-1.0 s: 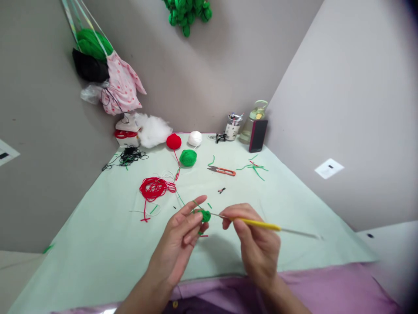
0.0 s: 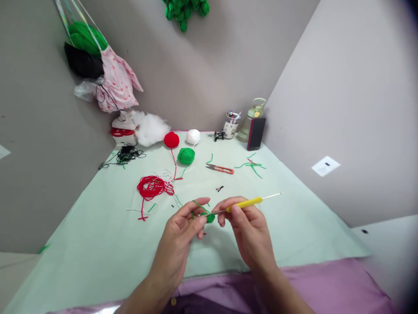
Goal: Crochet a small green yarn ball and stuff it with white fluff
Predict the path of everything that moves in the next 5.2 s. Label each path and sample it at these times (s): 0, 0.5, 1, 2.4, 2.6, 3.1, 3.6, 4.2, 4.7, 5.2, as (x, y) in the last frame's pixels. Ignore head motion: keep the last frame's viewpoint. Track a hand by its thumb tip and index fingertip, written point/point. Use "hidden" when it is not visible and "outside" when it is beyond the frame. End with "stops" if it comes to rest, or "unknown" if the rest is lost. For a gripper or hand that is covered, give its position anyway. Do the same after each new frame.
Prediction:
yellow-handled crochet hook: (246, 204) (233, 255) (250, 224) (259, 230) (246, 269) (255, 211) (243, 202) (250, 231) (246, 239) (247, 241)
small green crochet piece: (210, 217) (206, 217) (211, 218) (209, 217) (208, 216) (209, 222) (208, 227) (214, 221) (212, 219) (209, 218)
left hand: (209, 212)/(208, 200) (209, 215)/(203, 197) (213, 214)/(208, 197) (209, 216)/(206, 202) (211, 216)/(205, 202) (209, 216)/(211, 201) (211, 222)/(217, 205) (215, 217)/(200, 189) (216, 216)/(200, 188) (214, 213)/(201, 189)
right hand: (232, 205)/(221, 209) (217, 230)/(204, 222) (221, 218)/(211, 215) (230, 224)/(219, 224) (221, 234)/(210, 228) (236, 213)/(225, 215) (236, 201)/(229, 211) (222, 223)/(212, 216) (221, 224)/(212, 216) (223, 220)/(214, 216)

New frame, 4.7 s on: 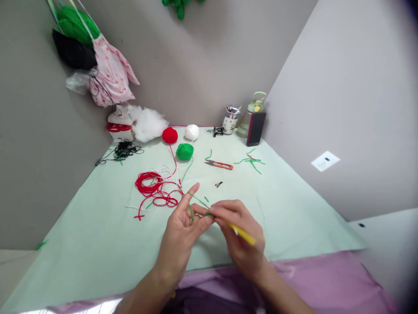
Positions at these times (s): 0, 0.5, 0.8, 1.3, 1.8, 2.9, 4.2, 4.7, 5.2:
yellow-handled crochet hook: (243, 235) (244, 236) (253, 212) (249, 230) (245, 200) (249, 199) (250, 225) (248, 209) (257, 218)
left hand: (213, 212)/(197, 184) (211, 209)/(198, 184) (210, 209)/(202, 186) (209, 209)/(205, 191) (210, 213)/(205, 194) (210, 213)/(207, 195) (213, 213)/(207, 194) (212, 214)/(210, 198) (206, 214)/(204, 198)
right hand: (219, 220)/(208, 212) (221, 215)/(211, 212) (231, 207)/(222, 208) (225, 216)/(215, 213) (232, 202)/(223, 206) (236, 200)/(226, 207) (222, 217)/(211, 213) (226, 207)/(217, 208) (233, 214)/(221, 214)

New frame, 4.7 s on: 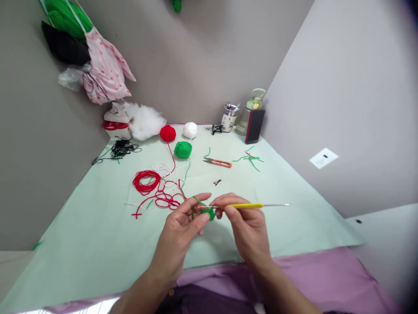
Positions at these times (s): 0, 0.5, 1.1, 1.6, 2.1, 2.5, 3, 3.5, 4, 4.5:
yellow-handled crochet hook: (247, 206) (256, 214) (254, 230) (257, 222) (260, 226) (254, 204) (252, 200) (248, 198) (240, 255) (250, 216)
left hand: (211, 211)/(208, 195) (205, 211)/(203, 195) (207, 209)/(196, 185) (204, 209)/(197, 187) (204, 209)/(200, 191) (205, 211)/(204, 196) (208, 212)/(208, 198) (209, 211)/(205, 195) (209, 213)/(201, 193) (209, 210)/(206, 193)
right hand: (225, 204)/(215, 205) (232, 211)/(219, 211) (223, 218)/(212, 215) (228, 217)/(218, 215) (231, 217)/(218, 216) (233, 205)/(221, 208) (234, 202)/(222, 205) (229, 202)/(223, 205) (218, 227)/(205, 222) (221, 212)/(213, 212)

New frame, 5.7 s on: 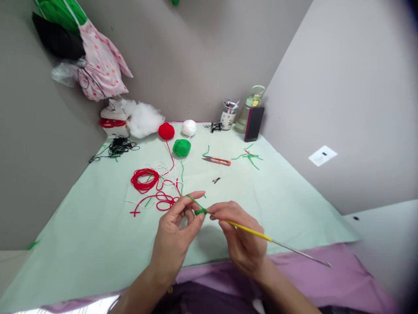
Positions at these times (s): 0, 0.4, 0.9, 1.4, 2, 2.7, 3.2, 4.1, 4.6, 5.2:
yellow-handled crochet hook: (255, 233) (254, 225) (240, 253) (230, 256) (245, 230) (242, 201) (241, 203) (233, 247) (238, 233) (243, 196)
left hand: (204, 211)/(202, 196) (206, 211)/(206, 197) (204, 210)/(200, 193) (211, 211)/(204, 188) (210, 210)/(205, 190) (209, 208)/(205, 188) (212, 215)/(210, 194) (208, 209)/(205, 190) (209, 207)/(205, 189) (207, 209)/(206, 194)
right hand: (224, 219)/(212, 220) (224, 218)/(214, 220) (215, 224)/(205, 221) (213, 222)/(201, 217) (216, 215)/(207, 212) (221, 204)/(214, 207) (222, 206)/(215, 208) (217, 221)/(205, 215) (216, 213)/(207, 210) (224, 199)/(215, 202)

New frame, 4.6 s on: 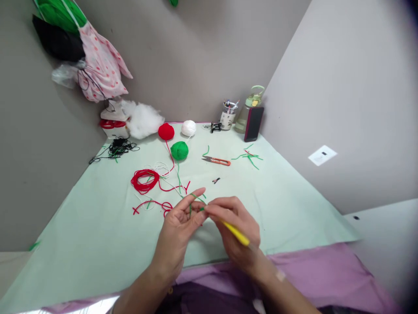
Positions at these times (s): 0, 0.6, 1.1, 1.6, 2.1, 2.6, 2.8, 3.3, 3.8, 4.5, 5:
yellow-handled crochet hook: (237, 234) (242, 197) (247, 235) (245, 208) (244, 206) (248, 204) (228, 247) (244, 214) (240, 205) (226, 249) (244, 211)
right hand: (215, 213)/(206, 211) (223, 199)/(215, 202) (218, 221)/(205, 215) (221, 207)/(212, 209) (220, 206)/(214, 208) (224, 207)/(214, 211) (214, 223)/(200, 218) (216, 212)/(208, 210) (221, 204)/(213, 206) (213, 225)/(199, 218) (219, 209)/(210, 209)

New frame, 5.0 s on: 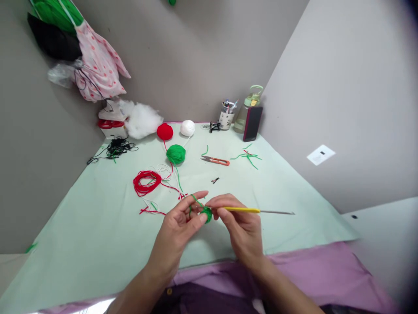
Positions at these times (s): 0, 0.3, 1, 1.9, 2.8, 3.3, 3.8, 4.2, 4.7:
yellow-handled crochet hook: (243, 210) (249, 219) (244, 200) (252, 201) (237, 201) (296, 184) (362, 183) (295, 187) (286, 191)
small green crochet piece: (206, 214) (201, 210) (202, 213) (202, 215) (207, 213) (298, 210) (366, 217) (296, 215) (287, 218)
green yarn ball: (176, 154) (176, 154) (176, 154) (176, 154) (176, 154) (176, 154) (176, 154) (187, 160) (189, 164)
loose red yarn tangle: (147, 183) (147, 183) (147, 183) (147, 183) (147, 183) (143, 198) (155, 194) stops
left hand: (209, 212)/(206, 194) (202, 205)/(205, 194) (202, 212)/(203, 195) (201, 210)/(201, 189) (211, 214)/(209, 198) (155, 177)/(159, 183) (166, 159)/(166, 147) (183, 169)/(190, 148) (187, 169)/(186, 163)
right hand: (218, 208)/(209, 209) (220, 212)/(211, 208) (222, 204)/(213, 208) (232, 203)/(223, 207) (217, 202)/(209, 206) (295, 183)/(293, 193) (358, 182)/(360, 192) (293, 189)/(289, 199) (284, 190)/(280, 202)

